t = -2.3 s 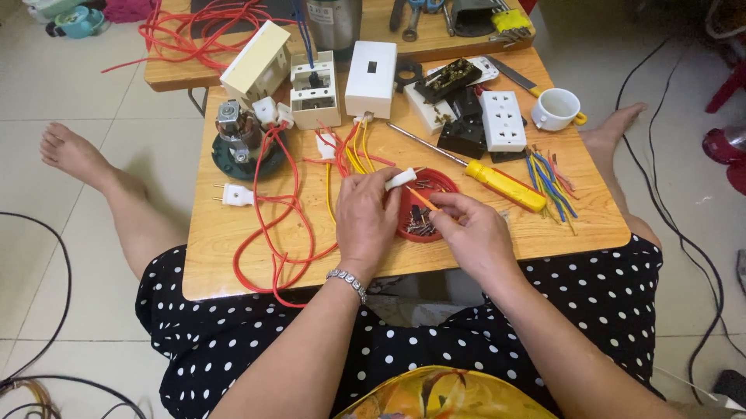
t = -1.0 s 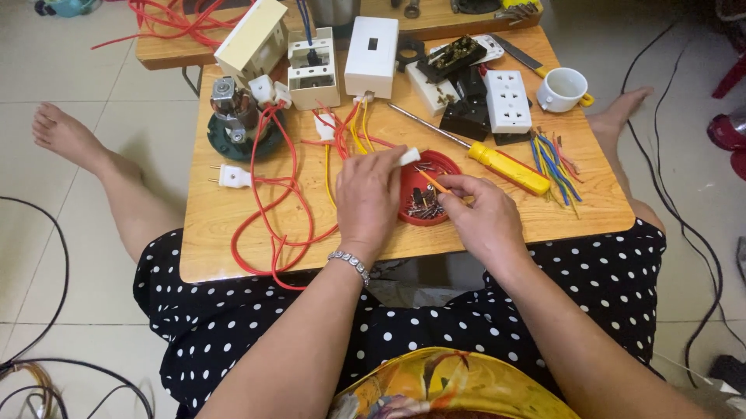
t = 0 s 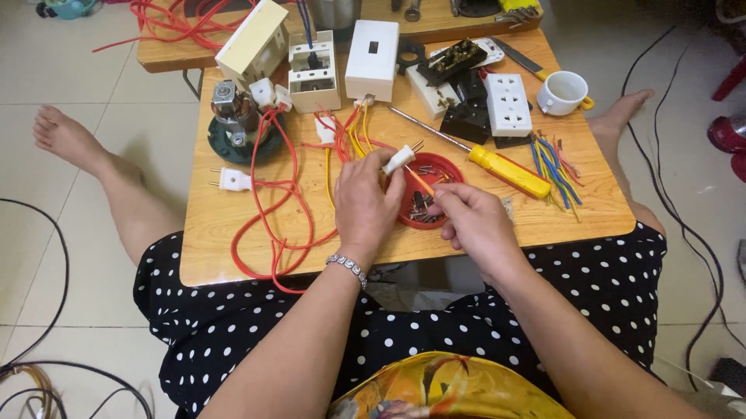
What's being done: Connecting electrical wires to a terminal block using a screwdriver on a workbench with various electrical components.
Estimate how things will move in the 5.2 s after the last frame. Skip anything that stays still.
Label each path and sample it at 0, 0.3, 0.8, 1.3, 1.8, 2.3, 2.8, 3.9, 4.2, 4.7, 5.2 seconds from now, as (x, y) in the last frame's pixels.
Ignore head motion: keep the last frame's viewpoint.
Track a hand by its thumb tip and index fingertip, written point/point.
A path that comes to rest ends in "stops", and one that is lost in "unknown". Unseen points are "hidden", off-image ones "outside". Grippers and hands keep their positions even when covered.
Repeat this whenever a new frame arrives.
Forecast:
right hand: (440, 196)/(431, 192) (442, 200)/(432, 195) (445, 199)/(436, 195) (443, 199)/(434, 191) (435, 206)/(434, 192) (436, 210)/(432, 193) (433, 212)/(431, 190) (437, 212)/(434, 196) (439, 210)/(429, 190) (440, 209)/(436, 195) (433, 207)/(435, 189)

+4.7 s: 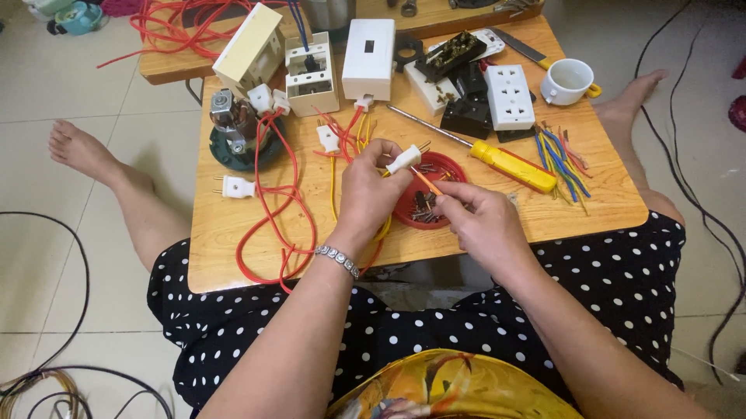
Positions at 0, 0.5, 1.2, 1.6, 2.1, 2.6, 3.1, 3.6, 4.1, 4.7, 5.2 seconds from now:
long yellow wire: (385, 229) (393, 224) (398, 226) (399, 225) stops

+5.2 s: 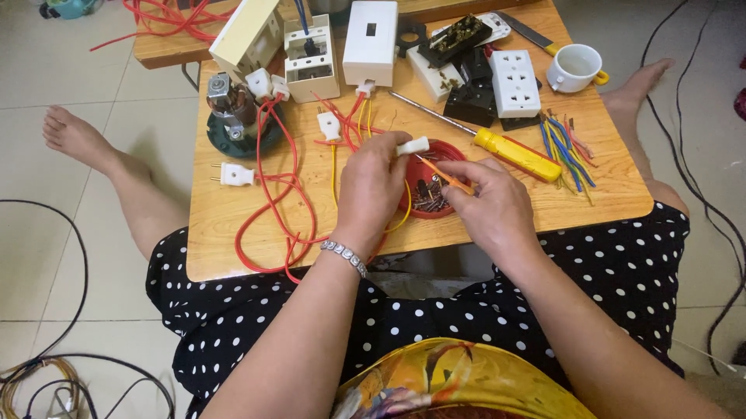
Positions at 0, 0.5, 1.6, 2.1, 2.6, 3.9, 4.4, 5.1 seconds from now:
white two-pin plug: (413, 145) (419, 138) (369, 122) (378, 123) (384, 124) (390, 120) (385, 128) (376, 140)
small orange screwdriver: (451, 179) (454, 179) (430, 176) (482, 168) (497, 173) (494, 159) (494, 157) (462, 180)
long yellow wire: (406, 218) (405, 210) (406, 215) (425, 211) (429, 225) (435, 221) (431, 224) (421, 228)
left hand: (403, 162)/(410, 141) (401, 146)/(418, 129) (365, 138)/(357, 122) (375, 138)/(370, 126) (376, 135)/(375, 128) (406, 148)/(408, 144) (421, 147)/(417, 146) (384, 150)/(371, 124)
right hand: (449, 195)/(442, 169) (455, 194)/(450, 173) (416, 193)/(426, 192) (465, 183)/(473, 183) (478, 186)/(499, 193) (486, 175)/(487, 169) (481, 169)/(493, 151) (463, 192)/(460, 177)

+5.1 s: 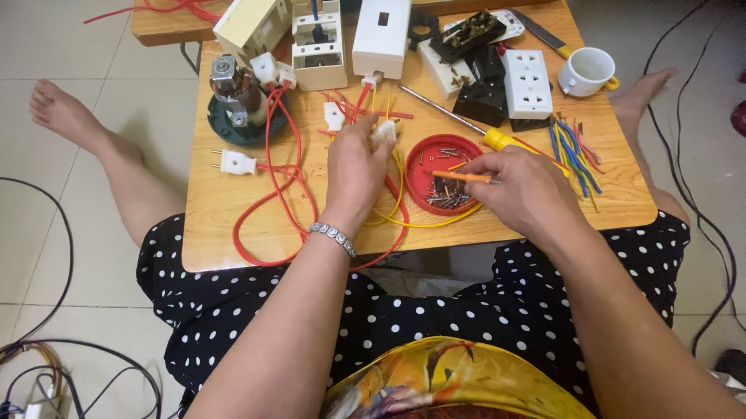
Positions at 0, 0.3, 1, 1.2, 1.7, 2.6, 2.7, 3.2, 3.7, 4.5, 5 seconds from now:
white two-pin plug: (385, 133) (385, 127) (406, 123) (407, 122) (408, 123) (414, 123) (416, 125) (424, 134) (434, 130) (383, 124) (379, 125)
small orange screwdriver: (471, 178) (484, 173) (487, 167) (479, 178) (477, 171) (480, 164) (482, 153) (462, 120) (460, 123) (483, 102) (466, 102)
white plug cover: hidden hidden hidden hidden hidden hidden hidden (425, 133) (435, 129) (456, 115) (430, 116)
long yellow wire: (427, 226) (428, 227) (430, 229) (430, 228) (430, 231) (432, 230) (432, 231) (426, 233) (424, 237) (421, 244) (420, 245)
left hand: (392, 144)/(379, 116) (386, 134)/(382, 117) (406, 135)/(401, 113) (405, 134)/(402, 112) (409, 136)/(406, 112) (407, 133)/(405, 114) (408, 132)/(408, 115) (434, 144)/(428, 118) (432, 144)/(429, 120) (380, 120)/(379, 119) (372, 119)/(389, 114)
right hand: (472, 191)/(468, 175) (485, 188)/(483, 172) (490, 185)/(489, 169) (483, 193)/(480, 178) (477, 186)/(478, 172) (484, 180)/(486, 166) (492, 173)/(496, 159) (432, 116)/(446, 122) (432, 132)/(440, 128) (455, 127)/(466, 103) (468, 113)/(461, 126)

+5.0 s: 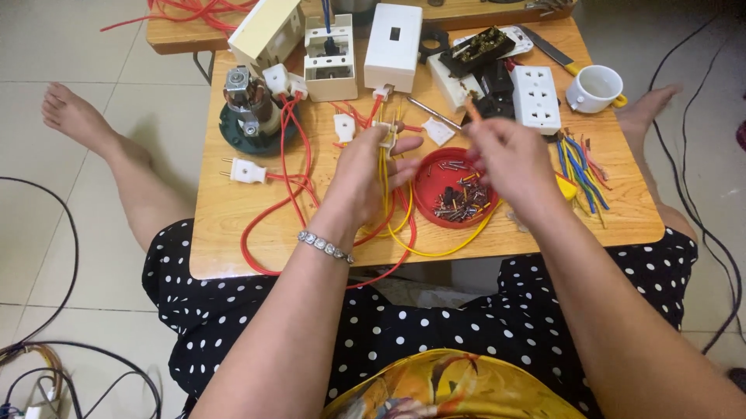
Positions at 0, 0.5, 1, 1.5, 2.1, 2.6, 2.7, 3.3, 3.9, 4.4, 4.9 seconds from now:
white two-pin plug: (387, 135) (391, 142) (392, 143) (396, 144) (386, 143) (370, 139) (377, 141) (399, 142) (428, 165) (416, 158) (418, 164)
small orange screwdriver: (474, 115) (415, 169) (414, 177) (414, 176) (405, 180) (454, 171) (456, 174) (464, 161) (472, 144) (482, 146) (464, 157)
long yellow wire: (427, 255) (425, 254) (426, 255) (427, 257) (426, 258) (427, 251) (428, 251) (429, 255) (425, 272) stops
left hand: (381, 129)/(397, 125) (390, 118)/(404, 118) (376, 106)/(401, 130) (372, 101)/(406, 134) (353, 115)/(387, 137) (343, 106)/(372, 130) (352, 100)/(381, 122) (379, 96)/(420, 117) (426, 114)/(444, 183) (393, 104)/(438, 142) (403, 106)/(437, 140)
right hand: (476, 126)/(469, 138) (425, 182)/(408, 153) (424, 188)/(407, 154) (427, 187)/(408, 155) (408, 193)/(388, 155) (461, 175)/(445, 155) (467, 183)/(448, 164) (469, 166)/(459, 154) (441, 149)/(440, 143) (454, 140)/(450, 128) (435, 165)/(433, 162)

